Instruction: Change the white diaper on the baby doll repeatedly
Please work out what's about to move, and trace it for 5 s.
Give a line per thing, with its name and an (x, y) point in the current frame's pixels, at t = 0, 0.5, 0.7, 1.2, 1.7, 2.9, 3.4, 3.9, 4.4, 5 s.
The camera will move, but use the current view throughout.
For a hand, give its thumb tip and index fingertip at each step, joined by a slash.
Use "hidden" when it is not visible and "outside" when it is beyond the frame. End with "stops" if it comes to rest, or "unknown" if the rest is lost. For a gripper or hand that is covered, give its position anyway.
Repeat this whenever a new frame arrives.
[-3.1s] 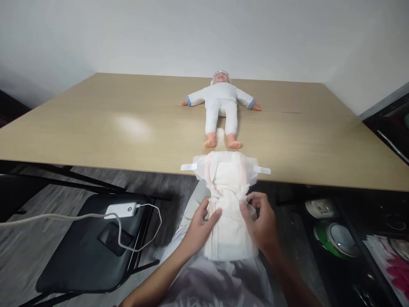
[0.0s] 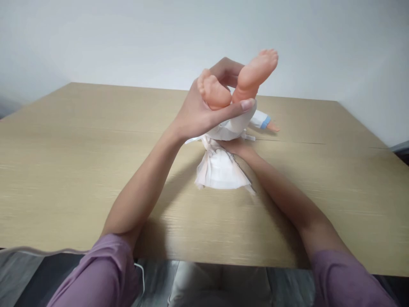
baby doll in white outfit: (229, 126) (228, 128) (231, 130) (228, 131) (226, 133) (225, 133) (225, 133) (226, 124) (227, 150) (227, 153)
white diaper: hidden hidden hidden (222, 166) (222, 166) (220, 168) (226, 149) (225, 135) (227, 159) (227, 164)
left hand: (260, 107)/(248, 87) (257, 114)/(248, 95) (259, 118)/(252, 97) (255, 147)/(249, 124) (207, 181)/(214, 163) (212, 194)/(209, 174) (208, 140)/(206, 143) unknown

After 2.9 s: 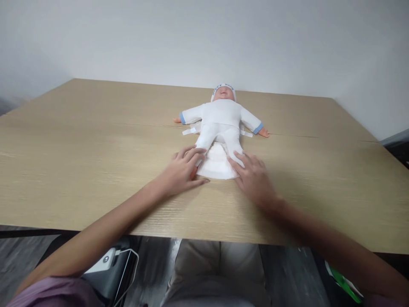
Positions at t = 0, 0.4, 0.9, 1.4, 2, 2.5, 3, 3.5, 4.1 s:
baby doll in white outfit: (220, 124) (220, 124) (223, 117) (224, 140) stops
white diaper: (217, 158) (223, 139) (223, 128) (224, 149) (224, 155) (224, 155) (222, 156) (222, 152) (221, 157)
left hand: (209, 180)/(206, 163) (206, 129)/(204, 133) unknown
right hand: (234, 173)/(226, 159) (241, 136)/(238, 140) (235, 112)/(236, 118) (244, 133)/(244, 139) (250, 154)/(258, 154) (256, 139)/(259, 148) (244, 145)/(239, 138) (246, 156)/(239, 139) (208, 141)/(214, 141)

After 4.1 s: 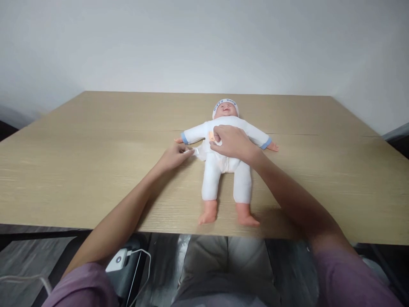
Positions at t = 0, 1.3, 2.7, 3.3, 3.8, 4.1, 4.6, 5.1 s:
left hand: (195, 151)/(185, 158) (209, 139)/(205, 135) (223, 169)/(217, 171) (225, 166)/(214, 161) (226, 166)/(212, 156) (226, 167)/(220, 166) (223, 163)/(218, 161) unknown
right hand: (212, 143)/(218, 142) (230, 132)/(231, 131) (230, 184)/(230, 172) (230, 183)/(234, 174) (236, 171)/(244, 164) (236, 171)/(239, 171) (237, 169)/(237, 165) (237, 166)/(241, 164)

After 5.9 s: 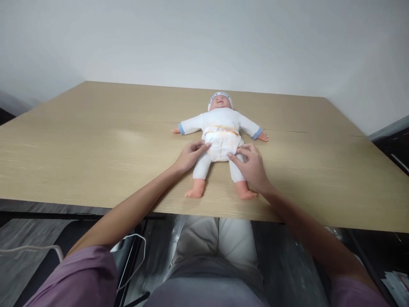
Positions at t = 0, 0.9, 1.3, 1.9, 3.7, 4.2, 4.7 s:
baby doll in white outfit: (221, 132) (222, 137) (254, 203) outside outside outside outside
white diaper: (222, 143) (220, 144) (271, 274) hidden outside outside (250, 278)
left hand: (212, 144)/(211, 150) (202, 130)/(195, 123) (206, 204)/(191, 191) outside outside outside outside
right hand: (229, 153)/(231, 154) (243, 130)/(248, 125) (260, 166)/(261, 157) (251, 287)/(244, 274) outside unknown

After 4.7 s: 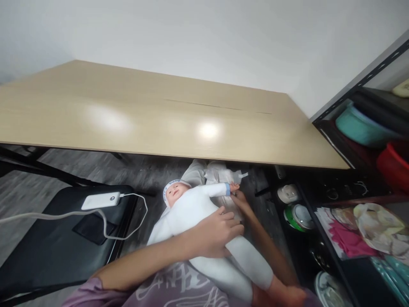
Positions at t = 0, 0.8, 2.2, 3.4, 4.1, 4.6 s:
baby doll in white outfit: (203, 229) (203, 223) (206, 175) (207, 115) (207, 106) (205, 104)
left hand: (231, 249)/(238, 238) (238, 255)/(243, 235) (174, 154)/(176, 142) (182, 104)/(177, 101) (180, 101)/(176, 94) (175, 102)/(170, 97)
right hand: (226, 189)/(229, 192) (211, 197)/(209, 190) (238, 154)/(239, 149) (227, 110)/(232, 112) (228, 106)/(233, 105) (230, 109)/(232, 107)

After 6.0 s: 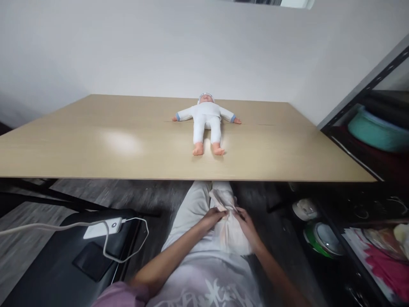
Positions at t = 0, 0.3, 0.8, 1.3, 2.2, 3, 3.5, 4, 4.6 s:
baby doll in white outfit: (207, 116) (207, 116) (207, 116) (207, 116) (207, 116) (206, 112) (204, 107) (203, 112) (204, 117)
white diaper: (230, 220) (239, 248) (210, 201) (208, 195) (207, 179) (211, 177) (205, 144) (203, 138) (202, 134)
left hand: (233, 210)/(226, 212) (237, 245)/(229, 219) (211, 190)/(210, 195) (210, 192)/(211, 190) (196, 150)/(213, 140) (215, 110)/(214, 103) (207, 86)/(205, 83) (208, 104)/(209, 97) (187, 142)/(193, 131)
right hand: (234, 210)/(236, 208) (248, 237)/(257, 219) (218, 197)/(231, 186) (215, 182)/(219, 171) (203, 171)/(198, 160) (200, 155)/(196, 146) (197, 125)/(199, 124) (210, 127)/(212, 123) (223, 138)/(215, 139)

